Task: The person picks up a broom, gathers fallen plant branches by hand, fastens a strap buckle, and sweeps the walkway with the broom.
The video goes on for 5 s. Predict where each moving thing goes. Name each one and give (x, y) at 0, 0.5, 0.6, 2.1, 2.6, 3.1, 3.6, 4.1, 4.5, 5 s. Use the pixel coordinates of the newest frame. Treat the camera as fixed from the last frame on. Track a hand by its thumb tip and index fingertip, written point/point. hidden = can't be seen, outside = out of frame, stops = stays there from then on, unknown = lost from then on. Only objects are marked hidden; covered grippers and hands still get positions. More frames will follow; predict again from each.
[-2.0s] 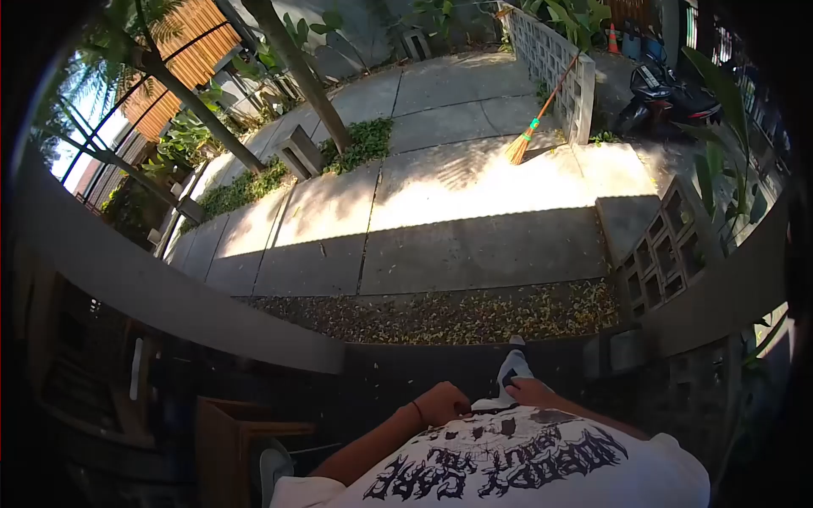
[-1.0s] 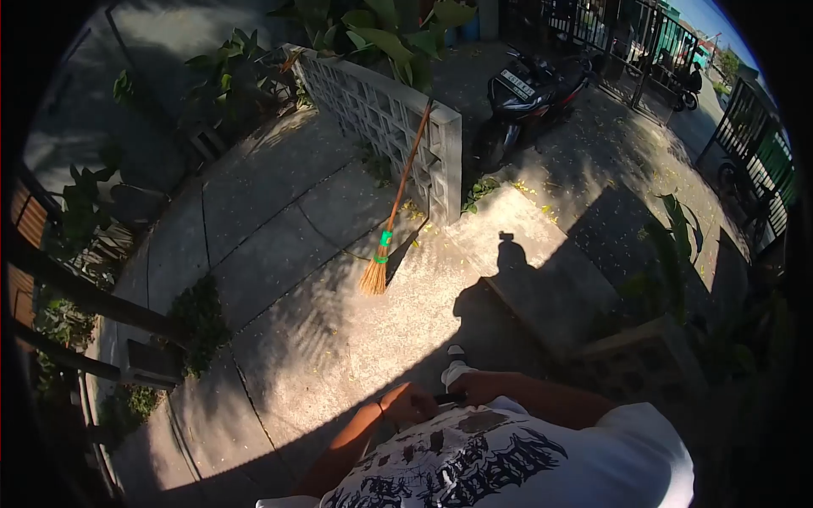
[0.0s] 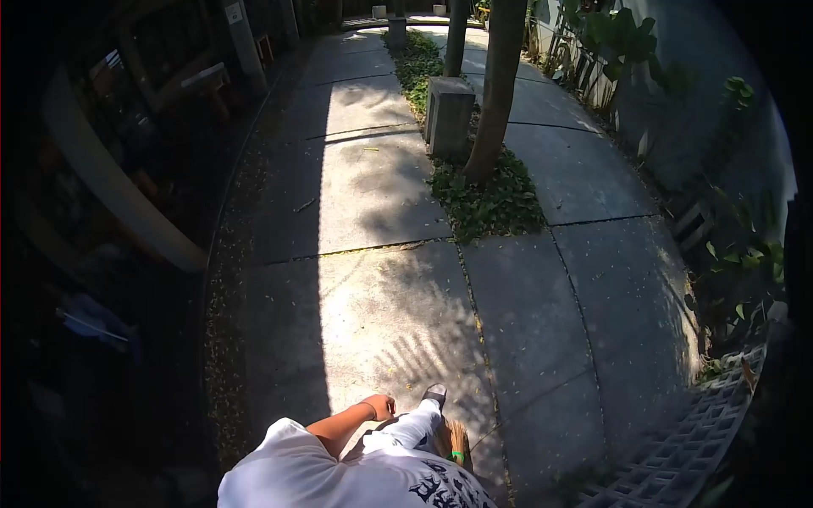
straw broom with wooden handle: (518, 433) (538, 320) (524, 285) (387, 61) (365, 48) (359, 52) (358, 23) (369, 36) (371, 24) (364, 23)

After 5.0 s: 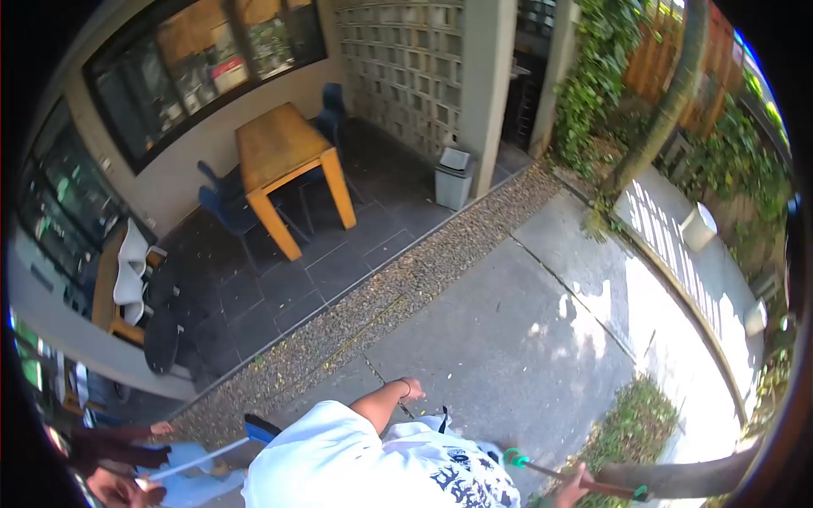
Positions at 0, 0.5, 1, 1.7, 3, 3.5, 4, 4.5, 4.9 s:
straw broom with wooden handle: (556, 475) (632, 371) (684, 244) (674, 179) (649, 159) (656, 157) (658, 156) (621, 204) (621, 204)
leafy green branch: (597, 221) (597, 221) (597, 221) (597, 221) (604, 182) (603, 136) (614, 128) (644, 162) (628, 232)
left hand: (423, 397)/(416, 397) (504, 307)/(496, 311) (562, 246)/(557, 249) (605, 188)/(602, 188) (608, 172)/(606, 173) (614, 132)/(612, 129) (629, 124)/(627, 119) (666, 155)/(663, 152) (669, 267)/(667, 270)
right hand: (591, 459)/(579, 470) (636, 359)/(633, 368) (687, 239)/(686, 245) (681, 169)/(681, 172) (660, 154)/(659, 155) (657, 151)/(658, 154) (659, 149)/(661, 151) (606, 143)/(605, 146) (616, 157)/(615, 158)

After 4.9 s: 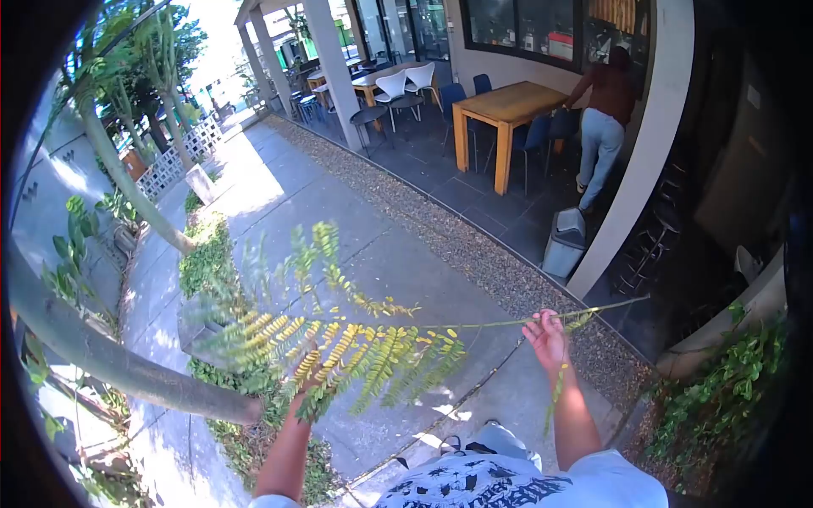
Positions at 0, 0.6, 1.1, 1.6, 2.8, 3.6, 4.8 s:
leafy green branch: (413, 330) (470, 278) (333, 278) (280, 365) outside hidden (160, 481)
thin branch with sparse yellow leaves: hidden hidden hidden hidden hidden outside (170, 472)
left hand: (341, 386)/(334, 367) (386, 297)/(383, 284) (345, 248)/(342, 264) (286, 296)/(283, 316) outside unknown
right hand: (549, 314)/(547, 313) (471, 259)/(473, 261) (367, 224)/(367, 229) (305, 225)/(299, 219) (217, 477)/(211, 479) (254, 476)/(257, 473) (152, 486)/(164, 482)

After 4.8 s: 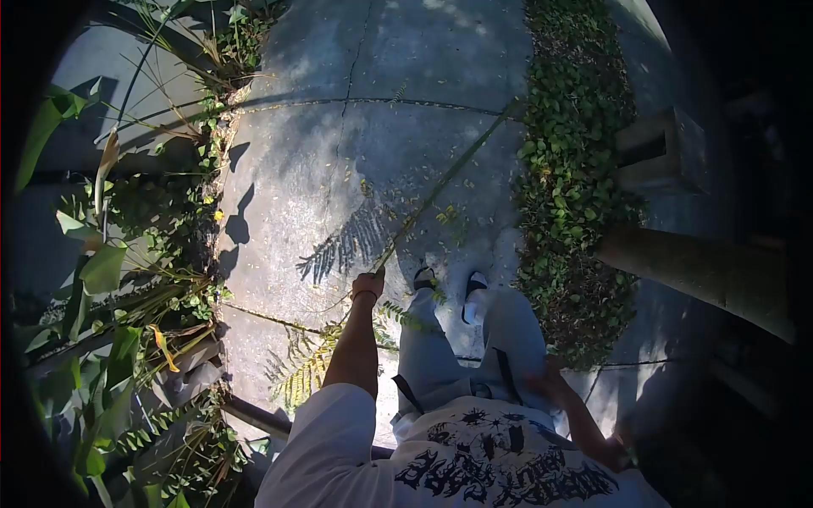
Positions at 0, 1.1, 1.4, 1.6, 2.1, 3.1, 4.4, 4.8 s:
leafy green branch: (379, 267) (402, 215) (377, 187) (369, 136) (403, 5) outside outside outside
thin branch with sparse yellow leaves: (396, 241) (416, 211) (391, 190) (385, 138) (426, 38) outside outside outside
left hand: (385, 270)/(378, 278) (404, 222)/(396, 227) (380, 193)/(369, 199) (360, 153)/(345, 161) (400, 7)/(390, 18) outside outside outside
right hand: (530, 377)/(545, 359) (541, 326)/(553, 309) (531, 315)/(550, 307) (526, 266)/(538, 276) (527, 39)/(532, 24) outside outside outside

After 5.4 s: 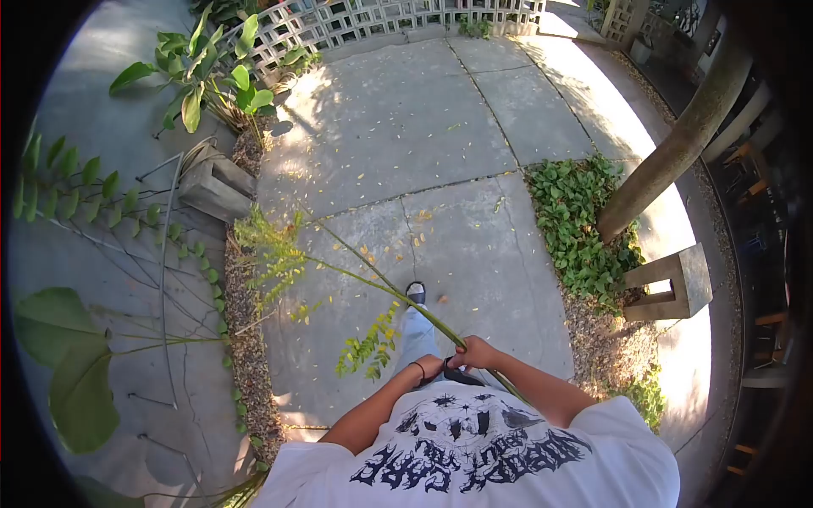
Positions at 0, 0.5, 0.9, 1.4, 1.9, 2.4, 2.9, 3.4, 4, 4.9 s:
leafy green branch: (362, 279) (347, 163) (365, 93) (406, 50) (420, 29) (457, 19) (457, 56) (455, 80) (445, 44) outside
thin branch with sparse yellow leaves: (387, 282) (365, 164) (378, 92) (417, 52) (426, 30) (460, 19) (459, 55) (457, 78) (445, 43) outside
bare curved stem: (493, 70) (493, 70) (493, 70) (493, 70) (493, 70) (493, 70) (493, 70) (508, 67) (491, 35) outside
left hand: (447, 364)/(442, 373) (416, 219)/(415, 229) (423, 131)/(422, 131) (436, 82)/(435, 87) (456, 59)/(454, 62) (468, 25)/(466, 26) (462, 41)/(447, 42) (454, 44)/(438, 42) (468, 36)/(455, 42) outside
right hand: (451, 364)/(466, 355) (420, 209)/(426, 210) (429, 123)/(433, 124) (441, 74)/(445, 79) (458, 39)/(456, 43) (485, 21)/(490, 25) (483, 53)/(485, 55) (481, 75)/(482, 77) (473, 37)/(477, 39) outside

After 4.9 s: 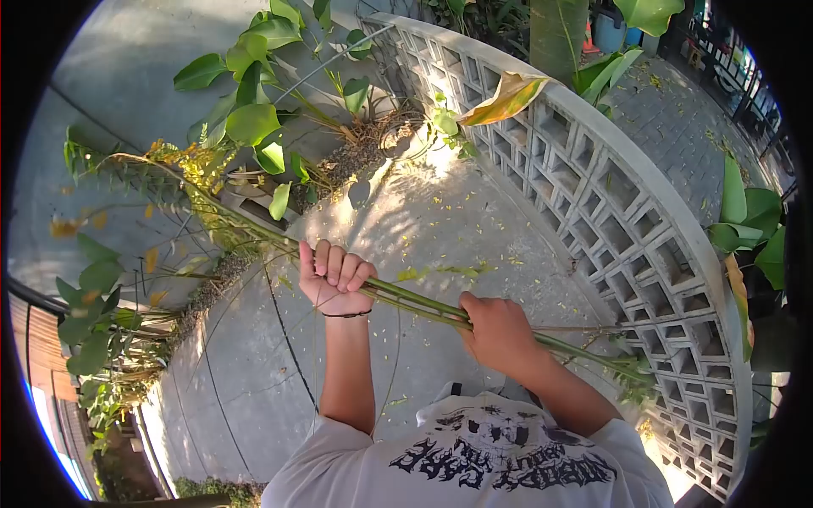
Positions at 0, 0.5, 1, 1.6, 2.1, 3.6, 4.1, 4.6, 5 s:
leafy green branch: (349, 282) (287, 72) outside outside outside hidden hidden hidden hidden
thin branch with sparse yellow leaves: (368, 282) (306, 63) outside outside outside hidden hidden hidden hidden
bare curved stem: (521, 329) (427, 56) outside outside hidden hidden hidden hidden hidden

